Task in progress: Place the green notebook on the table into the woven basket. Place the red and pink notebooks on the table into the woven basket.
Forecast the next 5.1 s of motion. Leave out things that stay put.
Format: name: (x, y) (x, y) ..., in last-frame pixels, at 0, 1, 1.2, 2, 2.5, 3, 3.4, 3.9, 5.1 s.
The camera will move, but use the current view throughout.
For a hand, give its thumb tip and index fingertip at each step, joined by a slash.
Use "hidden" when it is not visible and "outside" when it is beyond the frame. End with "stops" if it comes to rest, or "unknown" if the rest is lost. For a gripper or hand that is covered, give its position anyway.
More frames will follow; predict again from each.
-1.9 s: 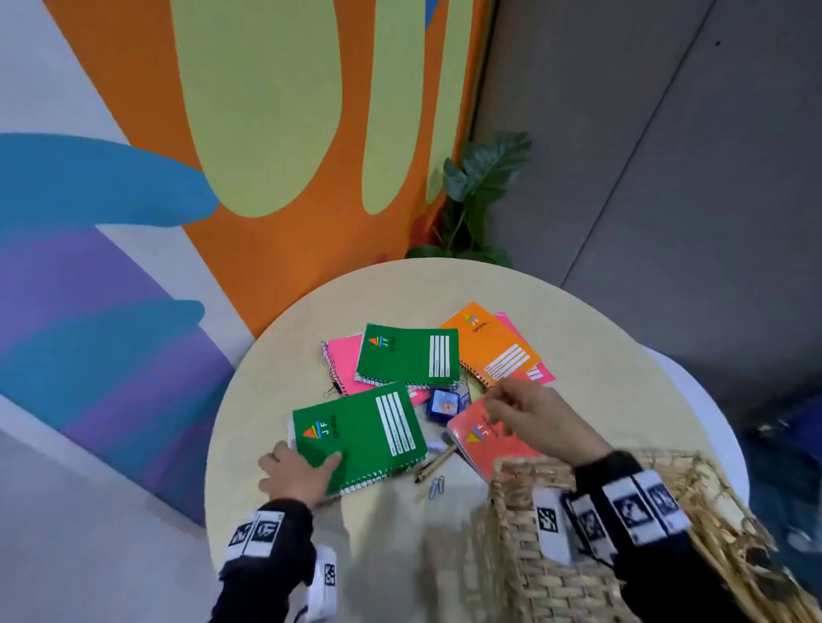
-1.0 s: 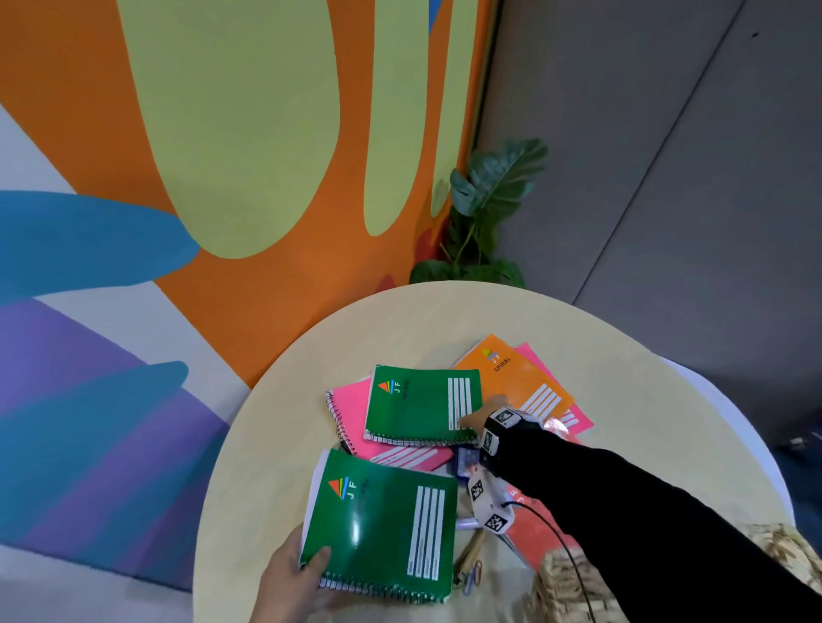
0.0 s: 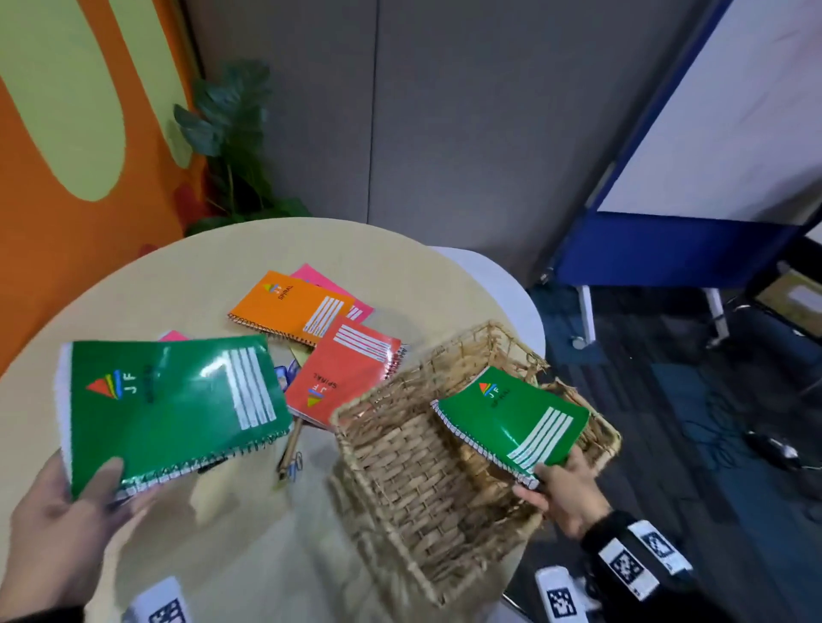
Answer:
large green notebook: (173, 411) (510, 425) (511, 433) (458, 382) (458, 382) (458, 382) hidden hidden hidden
red notebook: (343, 370) (343, 370) (343, 370) (343, 370) (336, 364) (393, 266) (511, 422) (548, 469) hidden
large pink notebook: (173, 337) (173, 337) (173, 337) (173, 337) (145, 339) (159, 332) (291, 301) (519, 380) (549, 472)
left hand: (99, 472)/(92, 462) (471, 401)/(472, 386) (456, 404)/(455, 393) (186, 416)/(147, 413) (201, 427)/(141, 442) (121, 373)/(125, 377) (229, 373)/(202, 341) (479, 423)/(492, 396) (286, 322)/(280, 315)
right hand: (534, 469)/(538, 434) (652, 489)/(664, 447) (620, 455)/(623, 429) (318, 365)/(296, 354) (330, 358)/(317, 350) (427, 247)/(410, 228) (515, 389)/(494, 384) (526, 351)/(522, 347) (394, 310)/(388, 307)

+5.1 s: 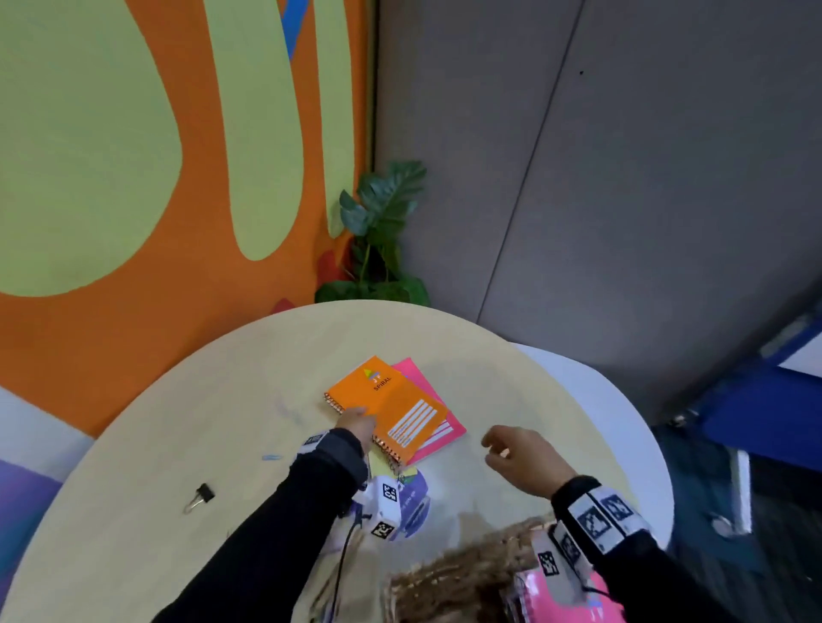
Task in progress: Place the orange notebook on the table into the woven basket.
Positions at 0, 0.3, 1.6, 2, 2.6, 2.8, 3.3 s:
small pink notebook: (430, 409) (430, 409) (482, 367) outside outside outside hidden
orange notebook: (387, 409) (385, 401) (262, 522) (398, 575) outside outside outside
left hand: (371, 421)/(368, 409) (359, 406)/(362, 391) (222, 539)/(215, 532) (329, 557)/(332, 550) outside outside (457, 609)/(473, 579)
right hand: (489, 455)/(483, 446) (444, 412)/(460, 397) (536, 380)/(532, 371) outside outside outside outside/(593, 621)

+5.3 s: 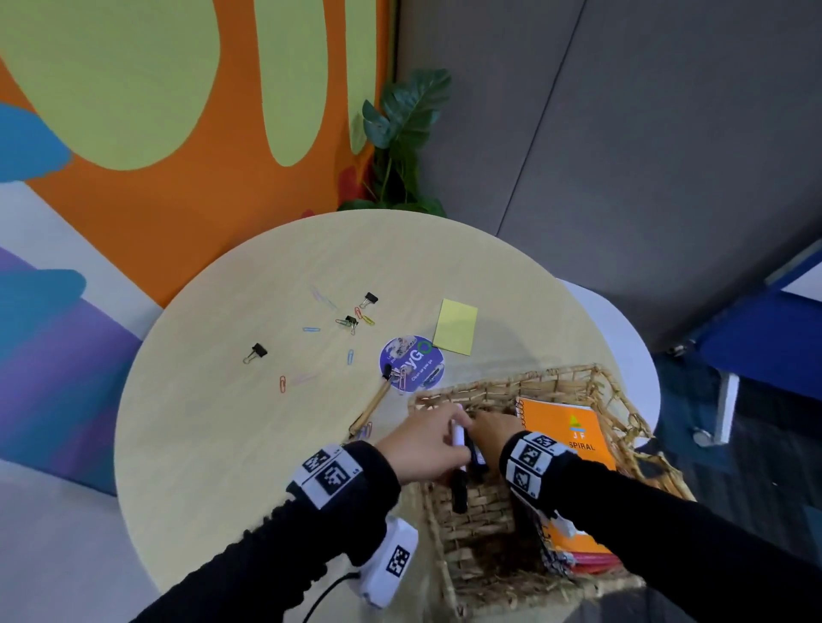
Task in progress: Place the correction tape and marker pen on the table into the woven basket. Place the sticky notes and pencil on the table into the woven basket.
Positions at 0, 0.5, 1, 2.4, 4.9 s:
white marker with black cap: (459, 462) hidden hidden (462, 492) (462, 492)
yellow sticky notes: (456, 326) (456, 326) (456, 326) (455, 349) (463, 409)
wooden pencil: (369, 410) (369, 410) (369, 410) (362, 389) (451, 504)
right hand: (485, 455)/(476, 434) (518, 432)/(516, 410) (515, 419)/(515, 410) (463, 358)/(466, 324) (522, 411)/(513, 401)

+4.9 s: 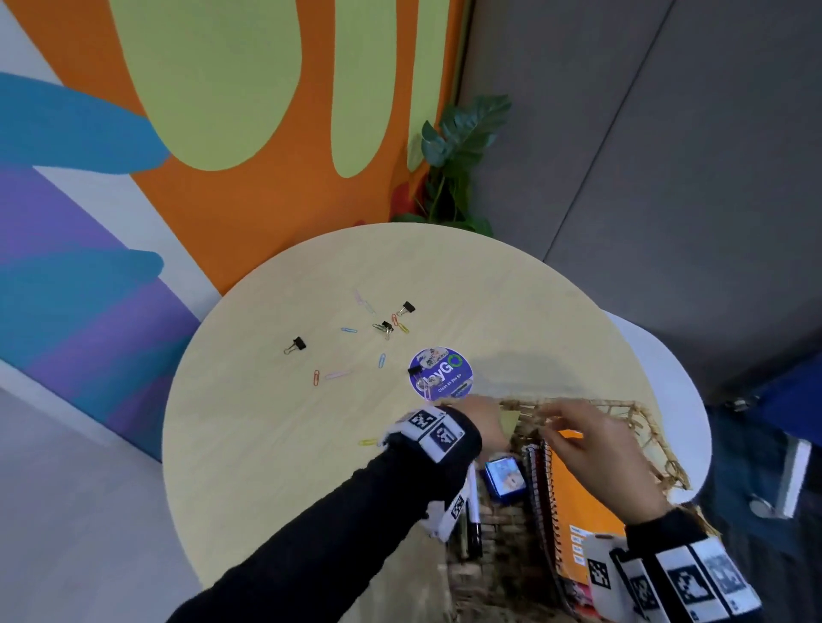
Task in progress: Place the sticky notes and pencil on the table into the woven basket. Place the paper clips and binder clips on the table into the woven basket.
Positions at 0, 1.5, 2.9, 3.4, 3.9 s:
left hand: (492, 445)/(483, 455) (318, 369)/(308, 370) unknown
right hand: (542, 432)/(535, 420) (401, 327)/(406, 330) (612, 495)/(611, 479) (579, 435)/(576, 429) (397, 334)/(392, 337)

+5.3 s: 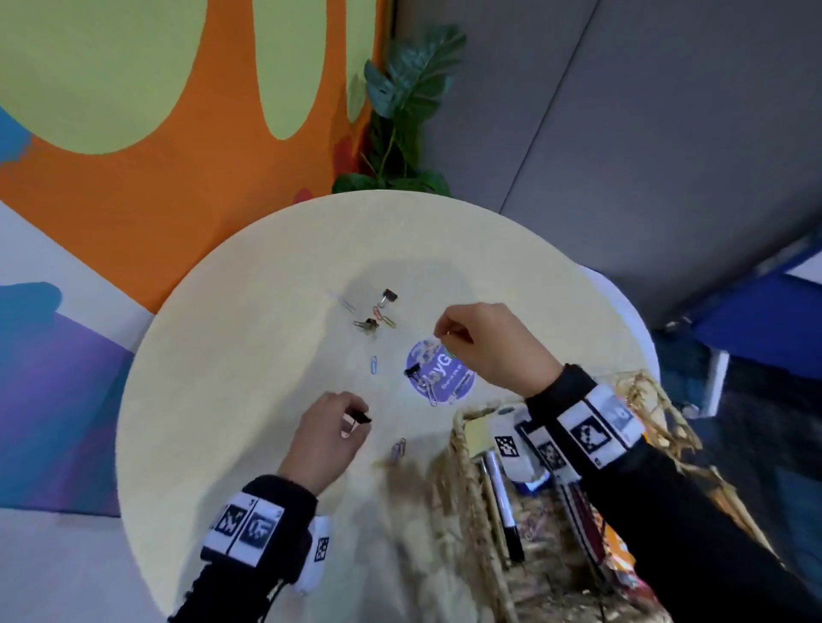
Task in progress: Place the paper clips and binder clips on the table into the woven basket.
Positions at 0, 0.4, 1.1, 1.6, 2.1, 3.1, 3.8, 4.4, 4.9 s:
black binder clip: (356, 417) (508, 454) hidden hidden hidden (526, 483) hidden hidden hidden
left hand: (368, 425)/(370, 413) (518, 466)/(516, 449) (565, 525)/(559, 513) (555, 494)/(544, 492) (388, 376)/(390, 371) (373, 357)/(357, 366) (479, 398)/(475, 412) unknown
right hand: (449, 331)/(438, 333) (555, 508)/(547, 517) (605, 483)/(598, 482) (622, 484)/(613, 474) (445, 320)/(439, 322) (442, 308)/(440, 308) (549, 491)/(540, 499) (650, 475)/(643, 459) (612, 426)/(600, 421)

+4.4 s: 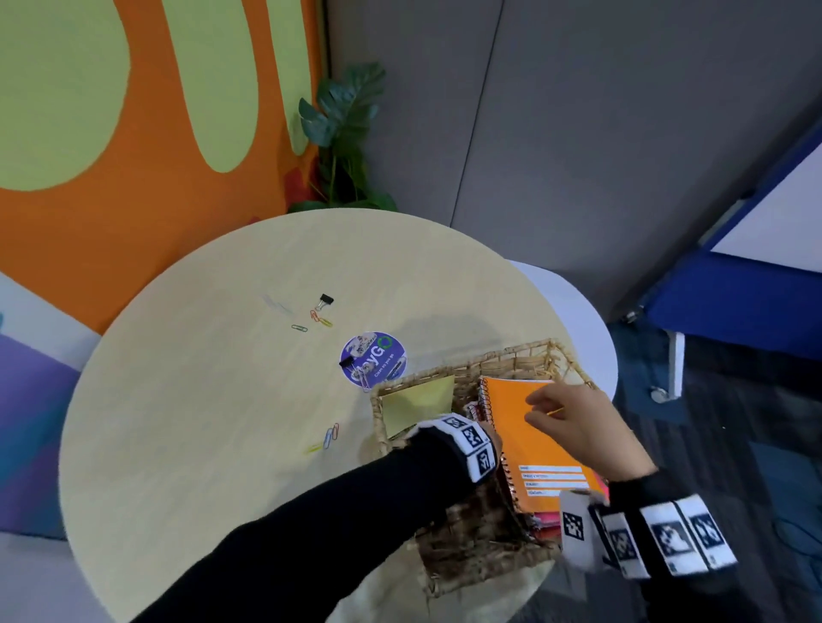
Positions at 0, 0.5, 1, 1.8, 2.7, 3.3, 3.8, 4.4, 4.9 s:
black binder clip: (325, 301) (325, 301) (325, 301) (325, 301) (325, 301) (325, 301) (325, 301) (331, 293) (337, 286)
right hand: (526, 413)/(525, 402) (492, 376)/(486, 374) (338, 360)/(349, 348) (343, 324)/(347, 314) (464, 449)/(460, 457) (513, 444)/(510, 425) (438, 336)/(432, 335) (325, 301)/(314, 300) (336, 282)/(330, 281)

